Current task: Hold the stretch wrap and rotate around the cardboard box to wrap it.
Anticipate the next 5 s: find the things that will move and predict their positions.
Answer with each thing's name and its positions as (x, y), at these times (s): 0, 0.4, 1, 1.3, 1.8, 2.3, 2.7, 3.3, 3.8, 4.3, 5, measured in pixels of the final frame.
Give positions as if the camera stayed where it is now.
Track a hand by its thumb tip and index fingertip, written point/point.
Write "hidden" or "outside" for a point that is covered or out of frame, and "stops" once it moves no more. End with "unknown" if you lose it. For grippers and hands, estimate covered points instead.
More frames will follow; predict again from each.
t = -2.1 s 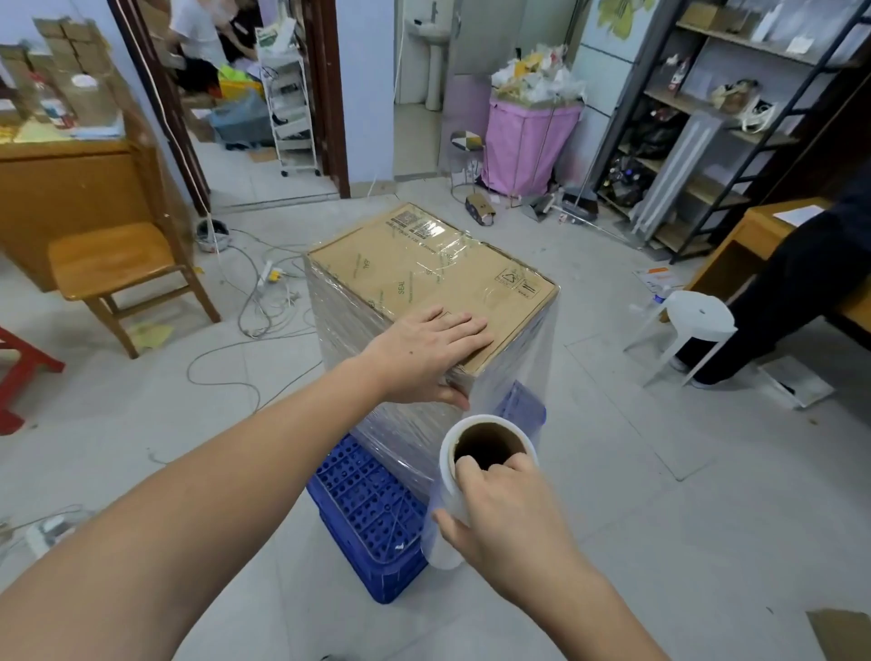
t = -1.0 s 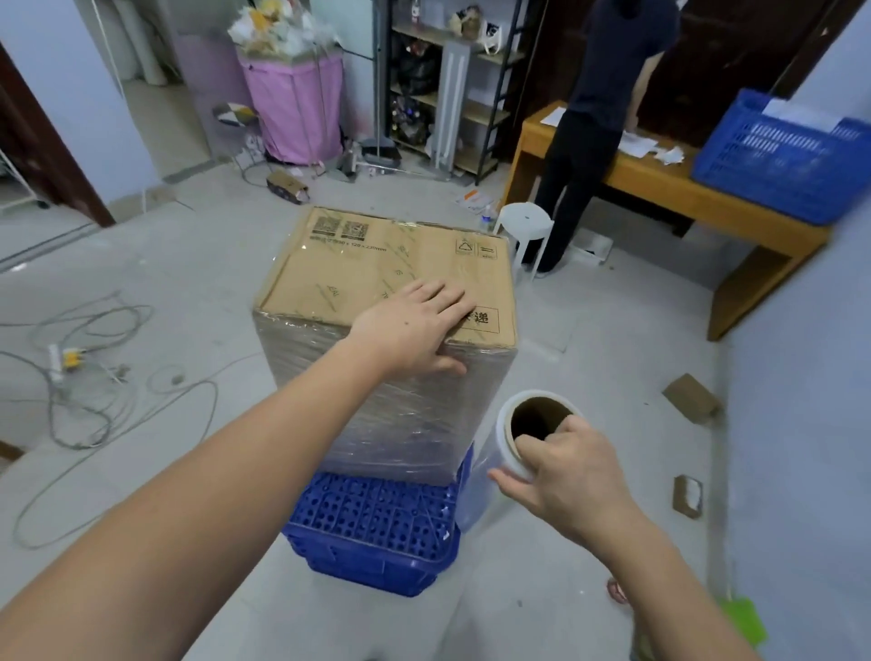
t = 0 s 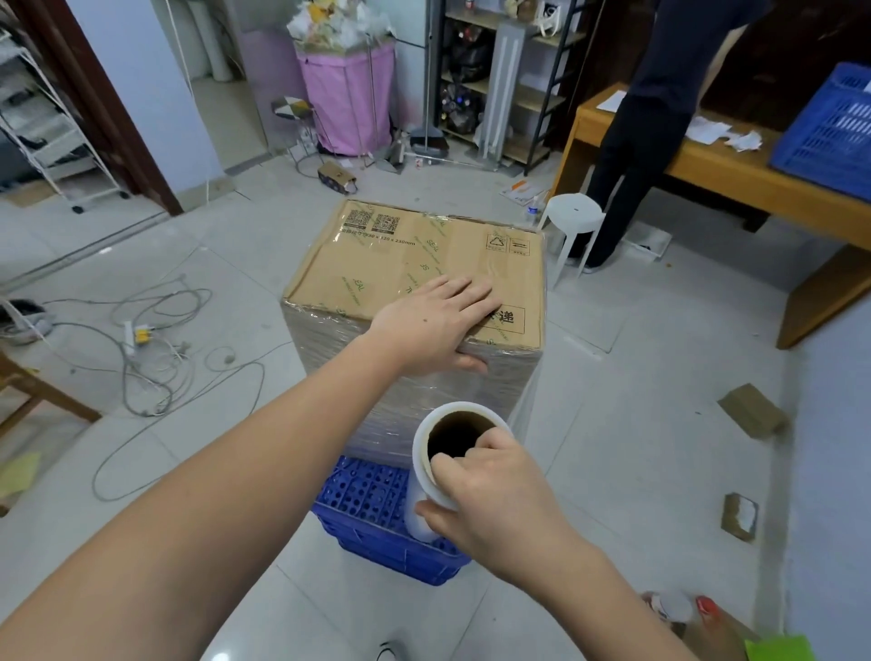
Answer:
roll of clear stretch wrap: (446, 473) (420, 475) (364, 466) (341, 461) (303, 454) (299, 436) (288, 415) (261, 392) (227, 398) (203, 389) (218, 384)
left hand: (489, 365)/(497, 290) (487, 367)/(497, 293) (380, 348)/(426, 299) (390, 339)/(430, 297) (406, 355)/(439, 309) (404, 353)/(437, 307) (394, 353)/(430, 319) (287, 360)/(370, 319) (286, 361)/(364, 324) (289, 360)/(365, 319) (282, 352)/(361, 320)
right hand: (423, 509)/(459, 494) (400, 500)/(418, 453) (349, 406)/(391, 456) (340, 427)/(374, 467) (274, 480)/(308, 489) (231, 415)/(297, 414) (235, 419)/(267, 413) (271, 348)/(288, 397) (213, 417)/(199, 421) (193, 353)/(215, 393) (215, 386)/(198, 402)

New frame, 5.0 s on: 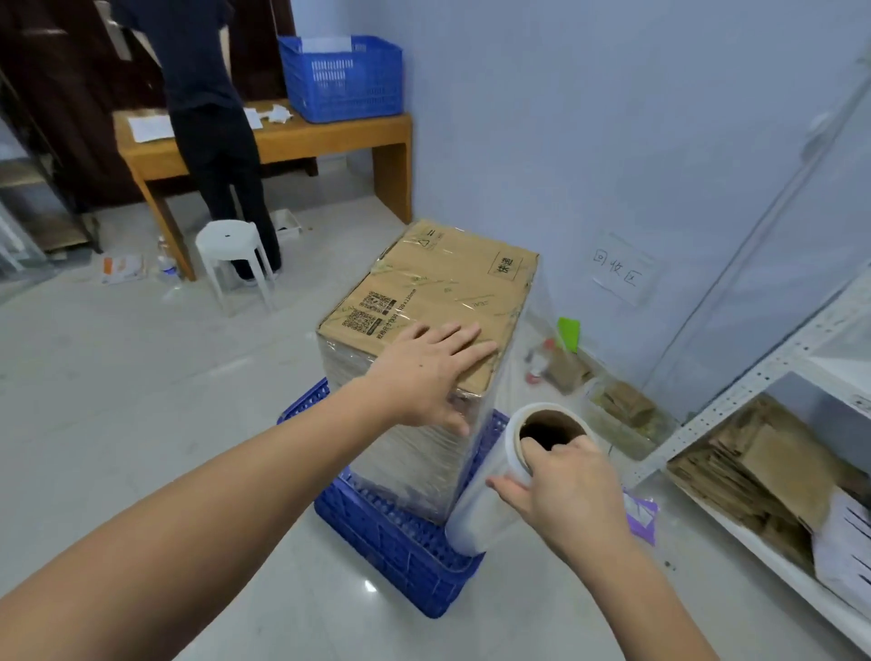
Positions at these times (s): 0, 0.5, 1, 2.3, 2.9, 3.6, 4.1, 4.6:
roll of clear stretch wrap: (510, 482) (478, 474) (468, 483) (376, 503) (329, 479) (265, 448) (280, 448) (276, 453)
left hand: (477, 425)/(494, 335) (468, 412)/(485, 330) (465, 413)/(484, 332) (471, 418)/(487, 333) (397, 384)/(447, 333) stops
right hand: (496, 500)/(543, 489) (446, 443)/(506, 468) (456, 516)/(484, 520) (333, 519)/(374, 488) (300, 483)/(325, 503) (246, 460)/(258, 476) (231, 495)/(252, 475) (227, 477)/(251, 468)

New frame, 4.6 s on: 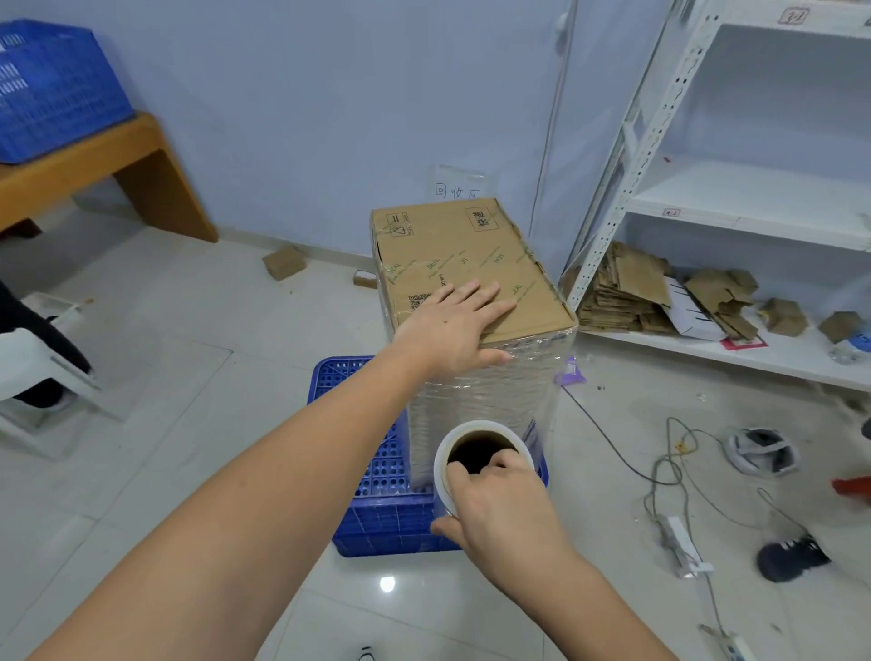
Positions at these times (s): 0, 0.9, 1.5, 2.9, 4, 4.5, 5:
roll of clear stretch wrap: (472, 484) (425, 459) (364, 462) (362, 442) (280, 398) (277, 380) (281, 342)
left hand: (511, 352)/(511, 295) (416, 401)/(475, 327) (415, 399)/(472, 329) (407, 385)/(476, 326) (414, 384)/(483, 325) (403, 376)/(480, 327) (380, 302)/(443, 287)
right hand: (441, 543)/(475, 509) (401, 453)/(433, 470) (341, 469)/(372, 480) (363, 416)/(371, 458) (262, 363)/(304, 393) (285, 344)/(309, 387) (314, 308)/(299, 355)

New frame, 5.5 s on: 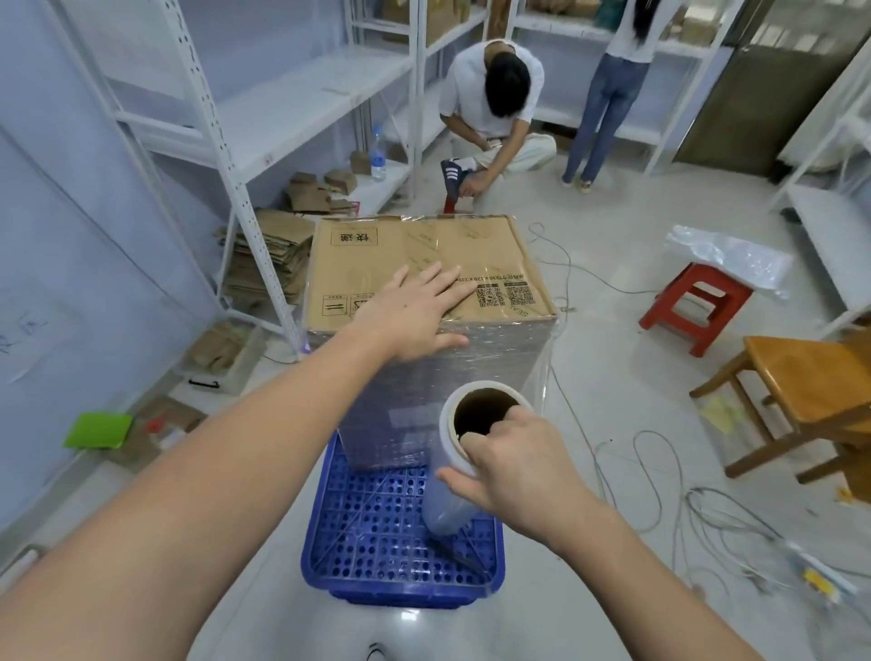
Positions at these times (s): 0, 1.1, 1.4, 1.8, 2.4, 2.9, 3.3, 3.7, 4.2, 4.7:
roll of clear stretch wrap: (470, 459) (415, 458) (394, 451) (339, 452) (303, 456) (278, 447) (277, 422) (262, 430) (187, 398) (194, 396)
left hand: (470, 338)/(474, 276) (450, 359)/(470, 287) (389, 349)/(418, 289) (392, 342)/(418, 289) (393, 340)/(417, 288) (385, 348)/(411, 303) (309, 366)/(387, 319) (313, 360)/(376, 318) (323, 373)/(378, 331) (312, 373)/(373, 327)
right hand: (445, 478)/(493, 470) (398, 470)/(410, 458) (360, 410)/(413, 426) (314, 442)/(351, 453) (253, 463)/(299, 450) (220, 432)/(272, 445) (262, 409)/(269, 426) (246, 426)/(250, 451) (168, 409)/(182, 408) (140, 395)/(171, 399)

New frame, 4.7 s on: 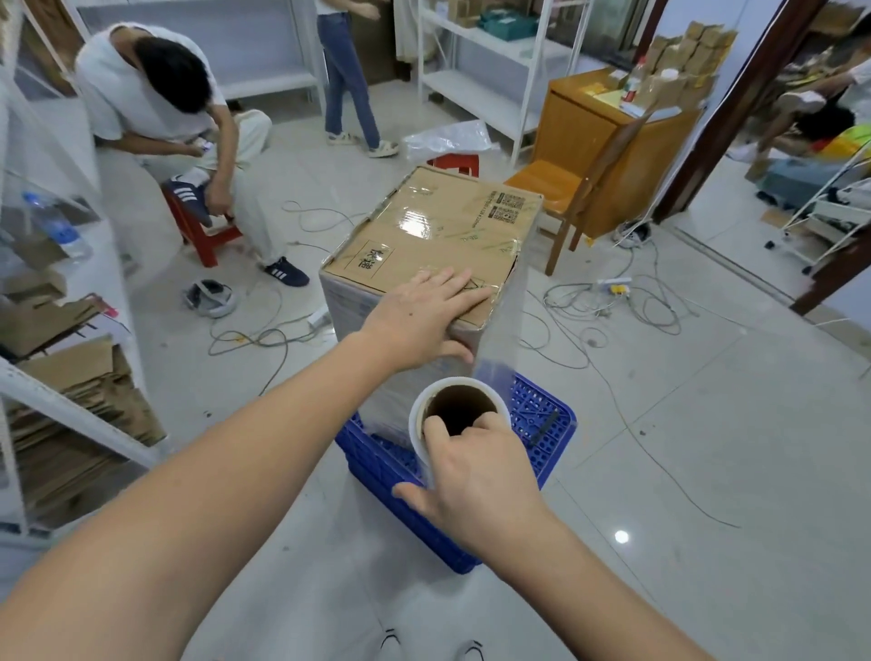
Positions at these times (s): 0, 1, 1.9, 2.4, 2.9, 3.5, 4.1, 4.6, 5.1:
roll of clear stretch wrap: (456, 439) (374, 439) (328, 436) (334, 439) (316, 416) (286, 414) (254, 350) (253, 349) (249, 301)
left hand: (473, 356)/(485, 283) (441, 336)/(472, 268) (439, 343)/(470, 272) (389, 344)/(452, 298) (368, 307)/(418, 288) (377, 310)/(424, 296) (373, 308)/(418, 293) (358, 315)/(416, 286) (341, 285)/(402, 275)
right hand: (405, 498)/(441, 464) (352, 471)/(373, 463) (304, 475)/(326, 469) (304, 492)/(308, 460) (322, 392)/(325, 415) (288, 389)/(290, 418) (221, 358)/(246, 358) (239, 328)/(268, 339) (270, 272)/(255, 313)

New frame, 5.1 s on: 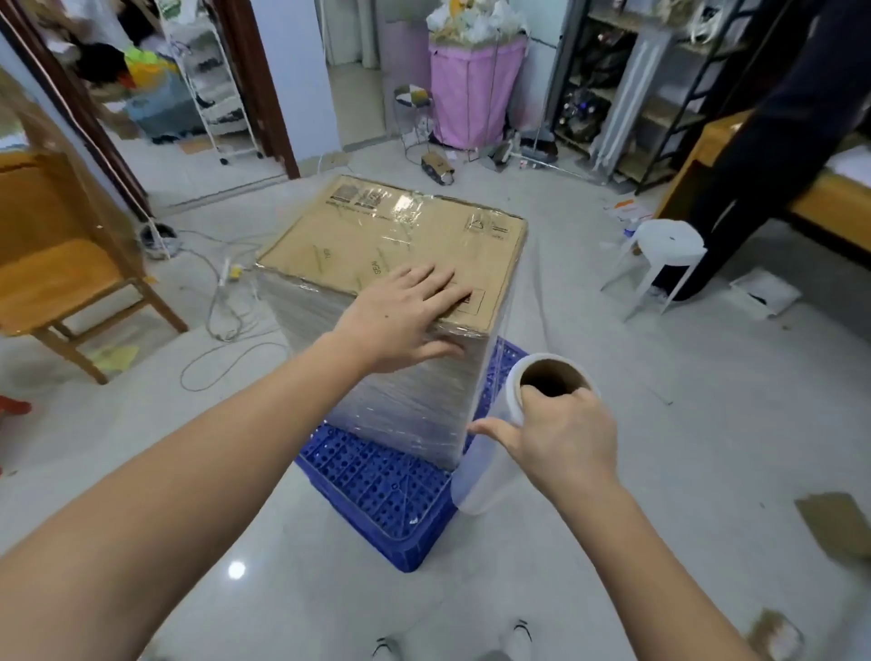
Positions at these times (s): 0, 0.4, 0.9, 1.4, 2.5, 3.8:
roll of clear stretch wrap: (517, 435) (462, 462) (433, 464) (448, 473) (286, 441) (249, 403)
left hand: (463, 350)/(467, 280) (469, 343)/(471, 279) (471, 343)/(475, 275) (463, 344)/(470, 275) (418, 331)/(453, 277) (338, 322)/(400, 289)
right hand: (467, 417)/(533, 422) (439, 498)/(482, 481) (417, 492)/(459, 479) (414, 453)/(457, 451) (275, 453)/(290, 458) (274, 378)/(267, 388)

